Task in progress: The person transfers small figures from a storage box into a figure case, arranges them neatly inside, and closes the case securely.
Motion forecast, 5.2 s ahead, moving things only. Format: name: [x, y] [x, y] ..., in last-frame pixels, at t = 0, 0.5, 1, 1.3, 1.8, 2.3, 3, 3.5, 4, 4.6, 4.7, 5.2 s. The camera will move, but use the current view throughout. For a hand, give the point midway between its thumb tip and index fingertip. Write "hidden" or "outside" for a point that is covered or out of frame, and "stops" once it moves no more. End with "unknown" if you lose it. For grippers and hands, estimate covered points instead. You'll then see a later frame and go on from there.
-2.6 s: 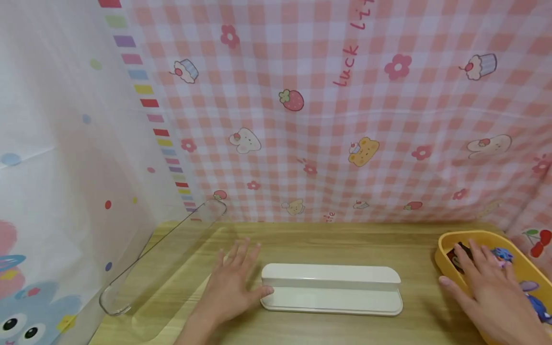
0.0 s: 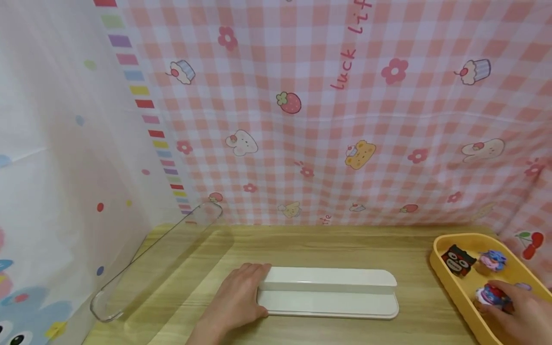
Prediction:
small blue and white figure with red topping: hidden hidden hidden [497, 289] [498, 277] [483, 266] [452, 255] [425, 253] [398, 250] [364, 250] [359, 249] [337, 252]

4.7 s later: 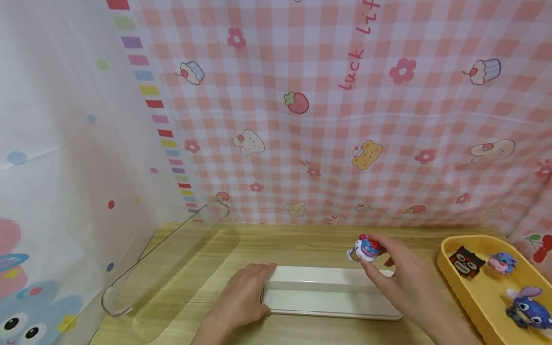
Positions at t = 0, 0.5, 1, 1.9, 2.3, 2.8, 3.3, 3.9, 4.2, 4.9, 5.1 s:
small blue and white figure with red topping: [366, 249] [343, 252] [320, 261] [287, 281] [279, 288] stops
right hand: [358, 247] [337, 249] [314, 258] [283, 278] [275, 284] [274, 285] [273, 282] [274, 282] [273, 283] [275, 282] [281, 281]

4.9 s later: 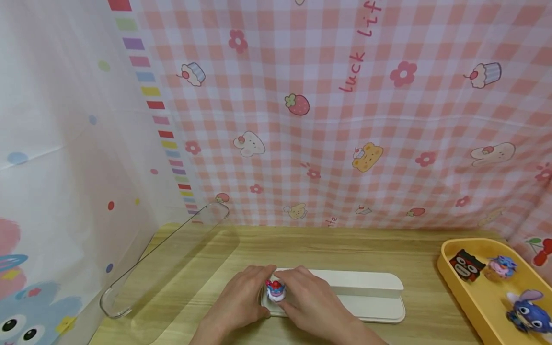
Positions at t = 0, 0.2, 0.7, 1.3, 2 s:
right hand: [275, 284] [281, 283] [306, 273] [360, 263] [417, 268]

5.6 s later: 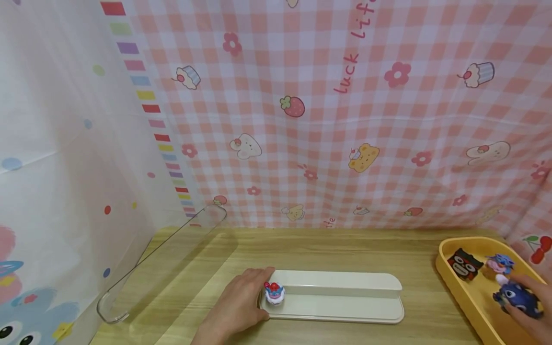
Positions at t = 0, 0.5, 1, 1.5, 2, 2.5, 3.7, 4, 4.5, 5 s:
dark blue Stitch figure with big ears: [517, 297] [503, 288] [484, 278] [463, 273] [434, 270] [408, 272] [354, 277] [346, 277] [333, 281] [325, 286]
right hand: [496, 286] [484, 278] [468, 273] [447, 267] [419, 266] [390, 264] [344, 272] [335, 273] [324, 278] [316, 283]

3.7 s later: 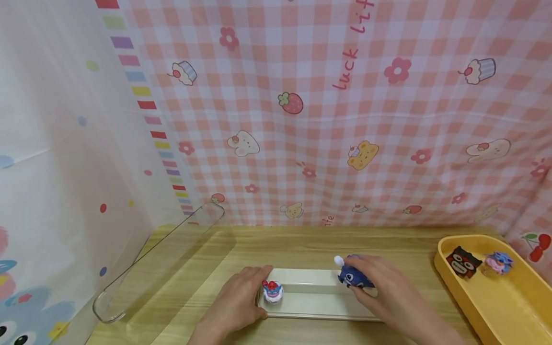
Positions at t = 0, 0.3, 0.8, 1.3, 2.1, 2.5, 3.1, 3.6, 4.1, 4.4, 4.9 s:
dark blue Stitch figure with big ears: [353, 276] [344, 276] [331, 280] [323, 285] [312, 294] stops
right hand: [342, 270] [333, 272] [322, 277] [314, 282] [305, 291] [302, 292] [301, 294] [300, 293] [300, 293] [299, 294] [306, 292]

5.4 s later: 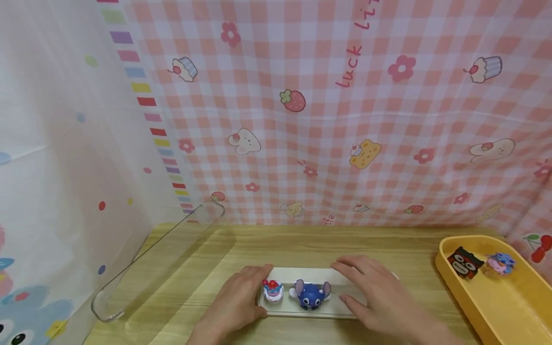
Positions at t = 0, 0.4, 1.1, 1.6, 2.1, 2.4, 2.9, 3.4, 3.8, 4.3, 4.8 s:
black cat figure: [465, 263] [465, 263] [465, 263] [465, 263] [465, 263] [465, 263] [464, 262] [467, 264] [473, 260] [479, 252] [473, 245]
right hand: [331, 276] [364, 261] [426, 246] [452, 241] [459, 244] [455, 249] [452, 255] [454, 256] [465, 251] [477, 243] [469, 234]

